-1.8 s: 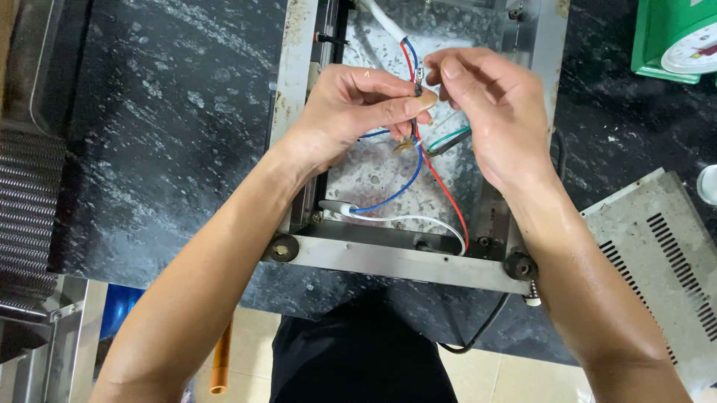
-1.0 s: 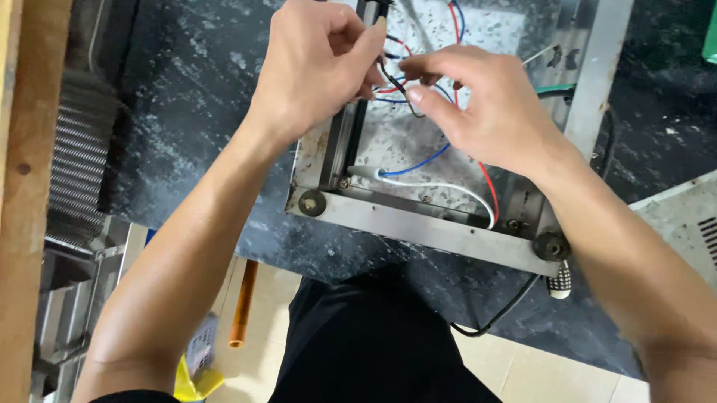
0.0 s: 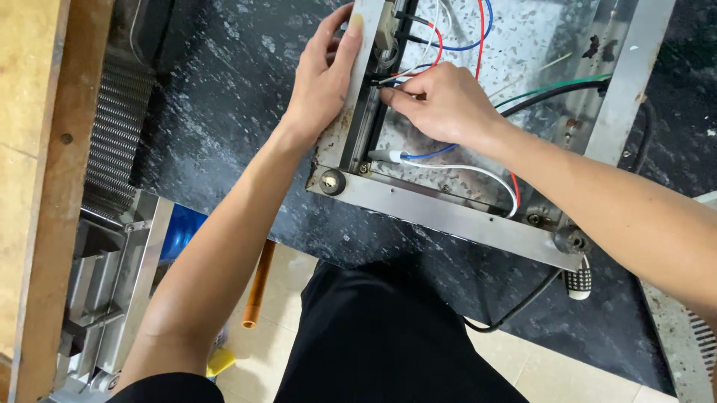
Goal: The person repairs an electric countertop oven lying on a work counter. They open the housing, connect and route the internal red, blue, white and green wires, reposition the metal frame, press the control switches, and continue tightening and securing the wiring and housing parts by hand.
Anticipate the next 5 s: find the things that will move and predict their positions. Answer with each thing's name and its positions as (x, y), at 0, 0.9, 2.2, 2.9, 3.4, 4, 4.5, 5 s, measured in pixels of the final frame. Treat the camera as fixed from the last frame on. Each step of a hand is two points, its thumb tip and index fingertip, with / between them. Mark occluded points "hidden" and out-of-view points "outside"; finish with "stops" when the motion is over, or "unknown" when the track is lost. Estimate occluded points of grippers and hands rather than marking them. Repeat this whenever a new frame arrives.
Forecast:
left hand: (357, 32)/(353, 6) (354, 31)/(341, 12) (354, 32)/(341, 11) (355, 33)/(341, 12) (353, 34)/(343, 12) (353, 30)/(343, 11) (353, 31)/(353, 15) (350, 34)/(357, 32)
right hand: (389, 100)/(404, 112) (387, 100)/(383, 96) (383, 92)/(383, 89) stops

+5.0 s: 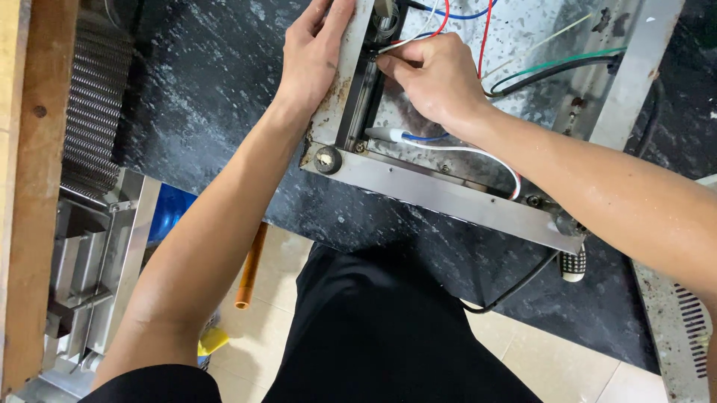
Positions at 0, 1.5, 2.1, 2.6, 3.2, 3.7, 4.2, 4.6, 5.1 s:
left hand: outside outside outside outside outside outside/(354, 2) (351, 0)/outside (353, 1)/outside (358, 5)/(341, 70)
right hand: (382, 63)/(384, 61) (387, 63)/(391, 66) stops

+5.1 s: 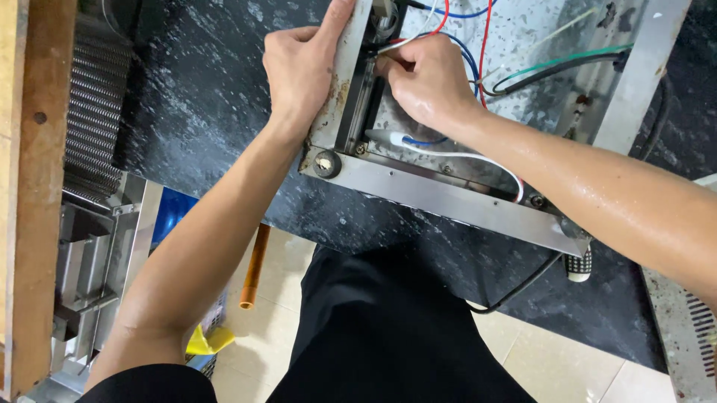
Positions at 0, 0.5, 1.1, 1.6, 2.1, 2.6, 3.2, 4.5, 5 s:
blue wire with black connector: (466, 49) (466, 49) (466, 49) (466, 49) (466, 49) (466, 49) (466, 49) (441, 36) hidden
left hand: (344, 1)/(331, 68) (333, 19)/(324, 48) (357, 101)/(354, 72) (352, 107)/(350, 82) (350, 105)/(349, 77) (355, 104)/(350, 67) (356, 105)/(347, 57) (360, 108)/(344, 51) (363, 104)/(346, 51)
right hand: (380, 64)/(383, 67) (382, 65)/(385, 69) (389, 62)/(399, 71) (384, 72)/(383, 76) (377, 72)/(370, 76) (383, 73)/(377, 80) (375, 73)/(374, 73) (447, 29)/(451, 23) (423, 47)/(424, 42)

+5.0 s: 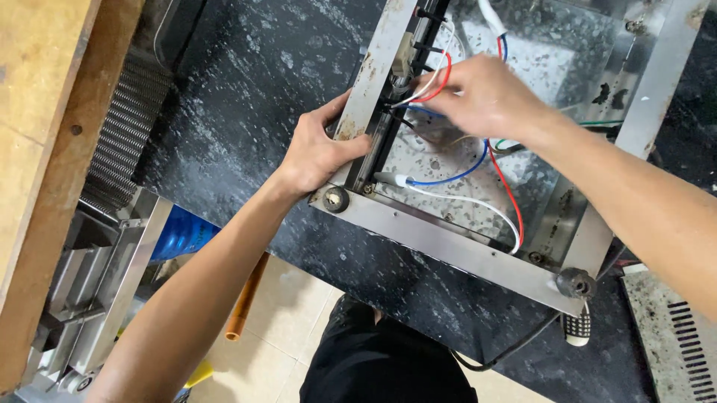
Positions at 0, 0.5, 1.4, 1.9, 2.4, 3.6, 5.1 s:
blue wire with black connector: hidden hidden hidden hidden (472, 99) (509, 68) (489, 96)
left hand: (369, 141)/(359, 93) (372, 142)/(360, 93) (384, 60)/(360, 39) (382, 65)/(361, 40) (387, 64)/(360, 27) (508, 75)/(500, 62) (446, 67)/(455, 21)
right hand: (429, 98)/(430, 94) (406, 116)/(392, 107) (398, 115)/(386, 106) (432, 113)/(423, 114) (476, 104)/(468, 98) (536, 69)/(527, 47) (484, 76)/(487, 66)

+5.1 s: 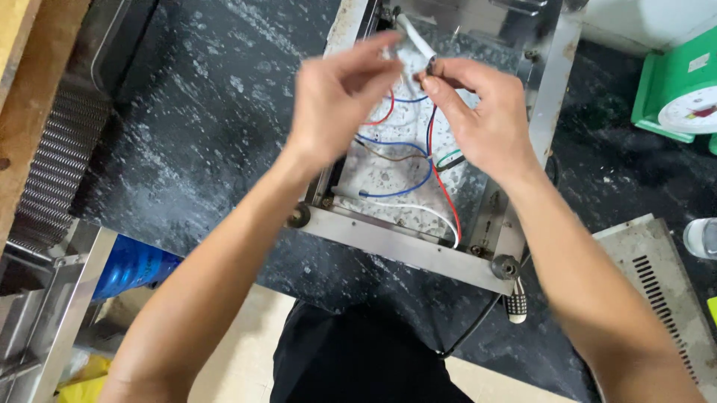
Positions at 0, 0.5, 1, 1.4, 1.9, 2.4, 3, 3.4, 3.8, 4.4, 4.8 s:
stainless steel countertop oven: (437, 125) (437, 125) (446, 108) (445, 104) (449, 107) (448, 106) (446, 104) (443, 101) (438, 103) (440, 101) (459, 104)
left hand: (393, 78)/(398, 36) (318, 41)/(309, 33) (318, 50)/(312, 94) (315, 47)/(310, 95) (316, 48)/(306, 96) (317, 48)/(313, 94) (315, 44)/(305, 90) (308, 42)/(302, 84) (302, 44)/(298, 80) (292, 39)/(287, 79) (306, 33)/(294, 79)
right hand: (428, 85)/(430, 76) (375, 114)/(374, 105) (357, 94)/(347, 91) (349, 89)/(342, 87) (348, 88)/(348, 92) (355, 88)/(348, 89) (348, 82)/(347, 84) (346, 79)/(341, 82) (347, 72)/(349, 71) (337, 60)/(341, 62) (334, 62)/(330, 64)

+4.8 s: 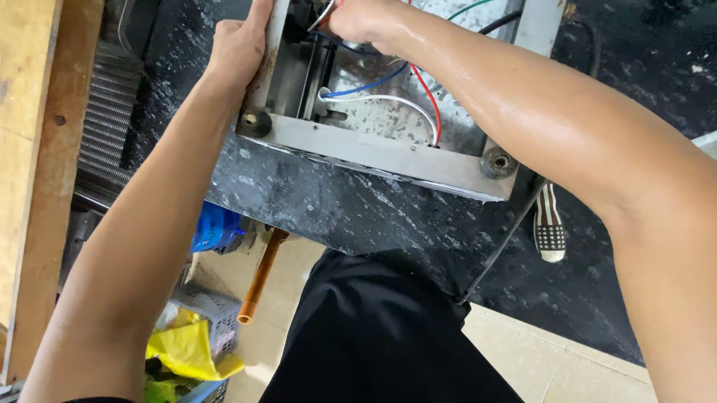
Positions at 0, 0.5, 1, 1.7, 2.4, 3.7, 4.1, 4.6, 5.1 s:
stainless steel countertop oven: (406, 28) (414, 31) (413, 33) (416, 36) (375, 33) (336, 33) (334, 35) (343, 42) (346, 50)
left hand: outside/(276, 48) outside/(278, 43) outside/(275, 44) outside/(282, 48) (266, 12)/(283, 77) (264, 24)/(287, 66) (262, 23)/(288, 63) (259, 32)/(299, 56) (305, 67)/(323, 70)
right hand: (323, 24)/(321, 27) (325, 17)/(317, 21) (325, 21)/(317, 26) (313, 20)/(310, 22) (337, 52)/(319, 46) (331, 60)/(319, 61) (336, 57)/(328, 61) (388, 13)/(397, 9) (343, 69)/(358, 51)

